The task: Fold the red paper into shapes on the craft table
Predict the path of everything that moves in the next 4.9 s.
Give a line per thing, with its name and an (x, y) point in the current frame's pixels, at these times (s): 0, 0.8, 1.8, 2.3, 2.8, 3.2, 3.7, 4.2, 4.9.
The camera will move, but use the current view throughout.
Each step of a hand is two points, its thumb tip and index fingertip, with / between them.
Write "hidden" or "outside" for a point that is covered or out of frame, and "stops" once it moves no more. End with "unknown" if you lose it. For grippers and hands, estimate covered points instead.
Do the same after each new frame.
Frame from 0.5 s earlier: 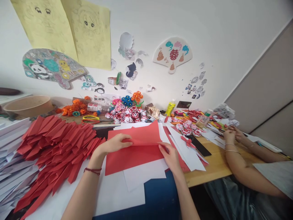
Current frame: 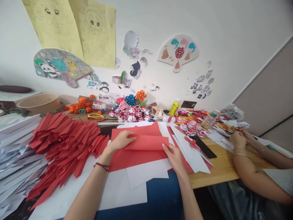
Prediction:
red paper sheet: (146, 142) (147, 141) (147, 138) (145, 136) (145, 138) (147, 137) (149, 136) (149, 135) (150, 132)
right hand: (164, 146)/(163, 150) (151, 153)/(146, 142) (148, 151)/(144, 139) (147, 152)/(143, 140) (147, 153)/(142, 141) (152, 150)/(149, 138) (160, 158)/(156, 147) (158, 157)/(157, 143) (160, 151)/(158, 139)

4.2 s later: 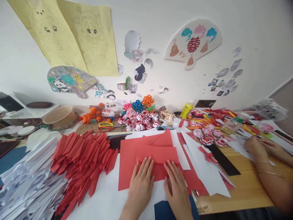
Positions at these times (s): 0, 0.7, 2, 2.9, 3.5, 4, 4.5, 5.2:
red paper sheet: (157, 153) (158, 149) (159, 145) (156, 147) (150, 146) (150, 142) stops
left hand: (152, 175)/(155, 161) (152, 167)/(158, 158) (153, 158)/(161, 152) (147, 159)/(157, 156) (144, 159)/(149, 156) (143, 156)/(150, 150) stops
right hand: (167, 179)/(165, 164) (169, 171)/(167, 158) (170, 168)/(166, 155) (169, 168)/(163, 156) (165, 169)/(155, 156) (161, 162)/(154, 151) (160, 165)/(151, 154) (163, 164)/(158, 151)

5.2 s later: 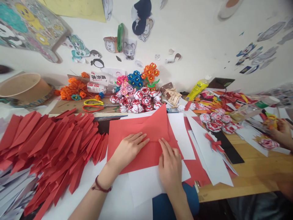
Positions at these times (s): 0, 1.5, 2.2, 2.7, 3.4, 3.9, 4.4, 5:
left hand: (141, 145)/(150, 140) (154, 136)/(160, 129) (154, 135)/(161, 129) (159, 143)/(172, 138) (160, 145)/(174, 142) (162, 142)/(166, 135) (159, 142)/(166, 135) (159, 142)/(166, 135)
right hand: (166, 155)/(160, 139) (170, 123)/(162, 118) (165, 125)/(162, 118) stops

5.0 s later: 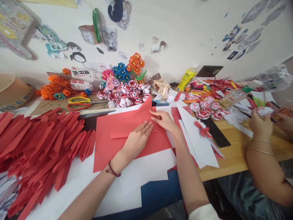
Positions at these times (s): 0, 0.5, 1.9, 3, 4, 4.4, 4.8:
left hand: (146, 134)/(153, 126) (147, 134)/(154, 126) (150, 139)/(158, 132) (148, 140)/(157, 135) (144, 140)/(146, 138) (144, 142)/(146, 141) (139, 141)/(138, 136)

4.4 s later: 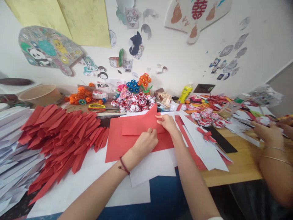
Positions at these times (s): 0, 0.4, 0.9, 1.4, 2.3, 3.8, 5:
left hand: (152, 138)/(153, 138) (148, 137)/(146, 133) (139, 138)/(146, 132) (128, 145)/(136, 137) (144, 129)/(147, 130) (143, 131)/(149, 131) (130, 115)/(136, 114)
right hand: (158, 121)/(156, 116) (158, 121)/(157, 116) (158, 121)/(156, 116) (158, 121)/(156, 116) (158, 121)/(156, 116) (141, 137)/(151, 136) (163, 126)/(162, 125)

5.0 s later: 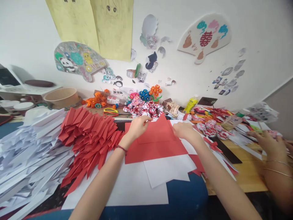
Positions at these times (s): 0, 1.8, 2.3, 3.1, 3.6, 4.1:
left hand: (148, 121)/(152, 121) (157, 143)/(154, 141) (147, 144)/(145, 144) (144, 134)/(141, 134) (145, 129)/(143, 129) (143, 130)/(142, 129)
right hand: (175, 132)/(174, 132) (163, 128)/(161, 128) (163, 128)/(161, 128) (158, 131)/(161, 136) (154, 142)/(161, 145) (163, 143)/(171, 142)

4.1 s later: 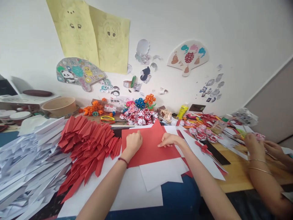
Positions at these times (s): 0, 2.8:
red paper sheet: (148, 137) (155, 132)
left hand: (140, 136)/(138, 136) (139, 129)/(138, 130)
right hand: (158, 148)/(165, 147) (186, 137)/(183, 130)

